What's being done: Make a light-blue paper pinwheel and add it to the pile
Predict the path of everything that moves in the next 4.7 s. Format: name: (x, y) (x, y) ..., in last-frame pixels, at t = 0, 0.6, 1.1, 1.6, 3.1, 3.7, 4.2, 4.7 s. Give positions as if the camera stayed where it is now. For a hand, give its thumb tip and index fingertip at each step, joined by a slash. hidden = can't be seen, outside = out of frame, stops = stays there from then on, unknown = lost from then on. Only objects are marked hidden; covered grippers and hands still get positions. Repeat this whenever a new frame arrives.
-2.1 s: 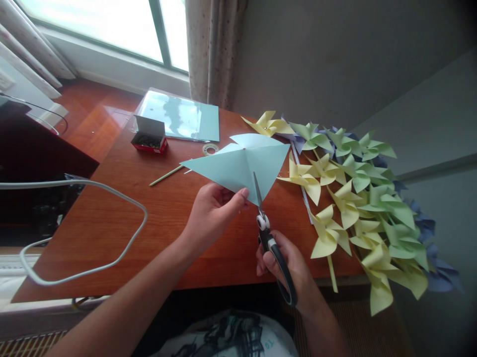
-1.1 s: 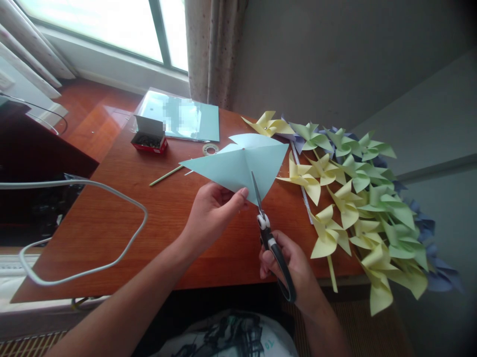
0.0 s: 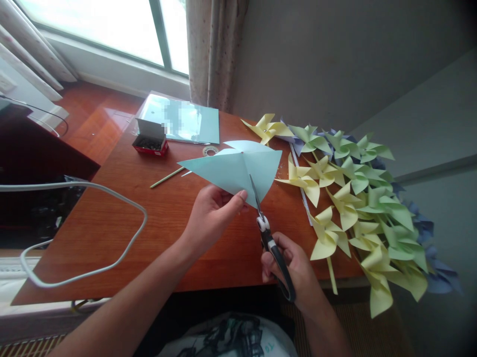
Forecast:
light-blue paper square with diagonal cuts: (241, 167) (239, 167) (241, 171) (248, 175) (249, 177) (249, 177) (247, 178) (251, 179)
left hand: (252, 193)/(247, 202) (251, 194)/(247, 203) (250, 192)/(246, 203) (254, 198)/(253, 208) (258, 202)/(260, 205) (260, 204)/(262, 205) (257, 198)/(253, 196) (253, 195)/(251, 194)

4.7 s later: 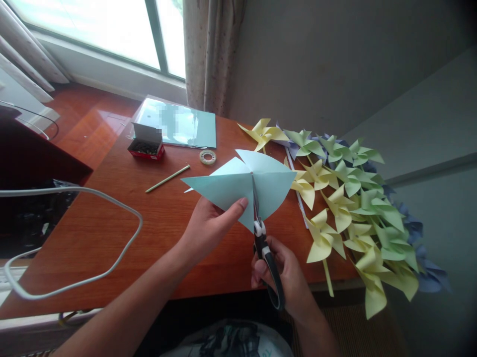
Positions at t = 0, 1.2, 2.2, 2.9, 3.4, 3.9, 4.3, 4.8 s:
light-blue paper square with diagonal cuts: (248, 183) (248, 184) (225, 171) (210, 164) (215, 167) (220, 169) (229, 175) (255, 205)
black-and-white-handled scissors: (260, 230) (259, 229) (259, 242) (270, 205) (270, 201) stops
left hand: (251, 200)/(248, 199) (249, 198)/(248, 200) (230, 183)/(229, 183) (215, 173)/(209, 176) (221, 177)/(215, 183) (223, 179)/(218, 184) (232, 187)/(231, 185) (251, 218)/(253, 206)
right hand: (253, 263)/(259, 260) (251, 258)/(257, 260) (251, 283)/(264, 272) (265, 231)/(273, 223) (273, 219)/(282, 211) (274, 218)/(279, 208) (272, 217)/(274, 207) (309, 179)/(276, 186)

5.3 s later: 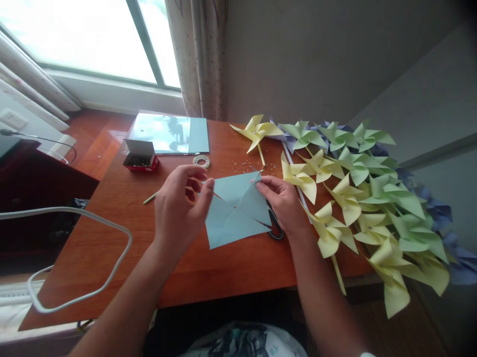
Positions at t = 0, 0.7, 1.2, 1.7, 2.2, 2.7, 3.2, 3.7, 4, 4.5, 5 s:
light-blue paper square with diagonal cuts: (235, 207) (230, 225) stops
left hand: (213, 181)/(208, 175) (245, 196)/(245, 200) (249, 195)/(246, 198) (251, 195)/(246, 197) (252, 196)/(247, 200) (252, 197)/(248, 200) (248, 197)/(247, 202) (247, 195)/(245, 200) (247, 194)/(248, 195) (245, 194)/(244, 199) (245, 195)/(244, 198)
right hand: (255, 184)/(253, 183) (250, 192)/(249, 190) (249, 195)/(244, 196) (251, 194)/(245, 197) (251, 192)/(249, 192) (250, 193)/(249, 193) (249, 194)/(249, 196) (254, 192)/(251, 192) (251, 193)/(251, 195) stops

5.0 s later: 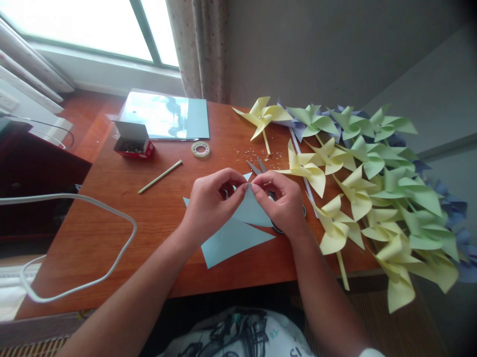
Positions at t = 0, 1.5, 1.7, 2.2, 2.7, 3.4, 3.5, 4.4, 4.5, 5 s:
light-blue paper square with diagonal cuts: (233, 220) (241, 211) (239, 210) (235, 209) (237, 215) stops
left hand: (248, 187)/(246, 191) (244, 185)/(248, 189) (241, 183)/(246, 185) (242, 180)/(242, 180) (246, 185)/(246, 187) (243, 184)/(244, 187) (241, 183)/(242, 186) (239, 180)/(242, 187) (239, 179)/(241, 187) (243, 182)/(242, 192)
right hand: (253, 187)/(253, 189) (255, 186)/(249, 186) (253, 188)/(244, 181) (250, 186)/(241, 178) (254, 182)/(252, 182) (252, 185)/(247, 184) (251, 187)/(244, 183) (259, 185)/(249, 179) (272, 186)/(265, 180) (277, 210)/(283, 193)

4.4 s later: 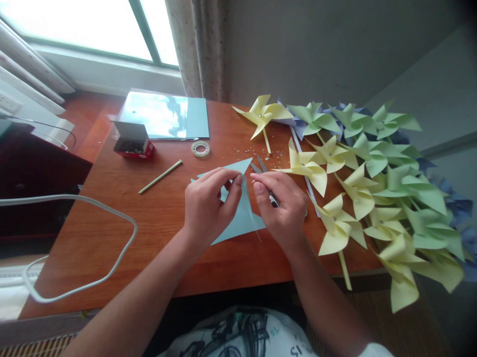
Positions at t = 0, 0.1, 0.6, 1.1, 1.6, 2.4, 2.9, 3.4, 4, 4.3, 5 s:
light-blue paper square with diagonal cuts: (238, 211) (237, 212) (240, 214) (240, 220) (244, 217) (243, 219) (240, 212) (233, 227) (231, 221) (231, 221) (236, 228)
black-and-white-handled scissors: (268, 187) (268, 187) (272, 187) (274, 198) (274, 202) (277, 197) (281, 176) (274, 188) (266, 193) (264, 194) (250, 175)
left hand: (240, 179)/(243, 186) (239, 179)/(241, 187) (244, 182)/(242, 192) (251, 188)/(251, 196) (247, 189)/(256, 195) (250, 189)/(254, 195) (246, 184)/(245, 189) (247, 185)/(248, 188) (246, 182)/(247, 185) (246, 183)/(247, 184) (255, 191)/(252, 193)
right hand: (259, 185)/(250, 178) (273, 185)/(265, 180) (278, 209)/(284, 192) (272, 228)/(278, 195) (274, 228)/(279, 194) (275, 222)/(281, 194) (282, 188)/(271, 191) (269, 204)/(281, 194) (273, 209)/(280, 189) (276, 213)/(277, 192) (259, 195)/(256, 198)

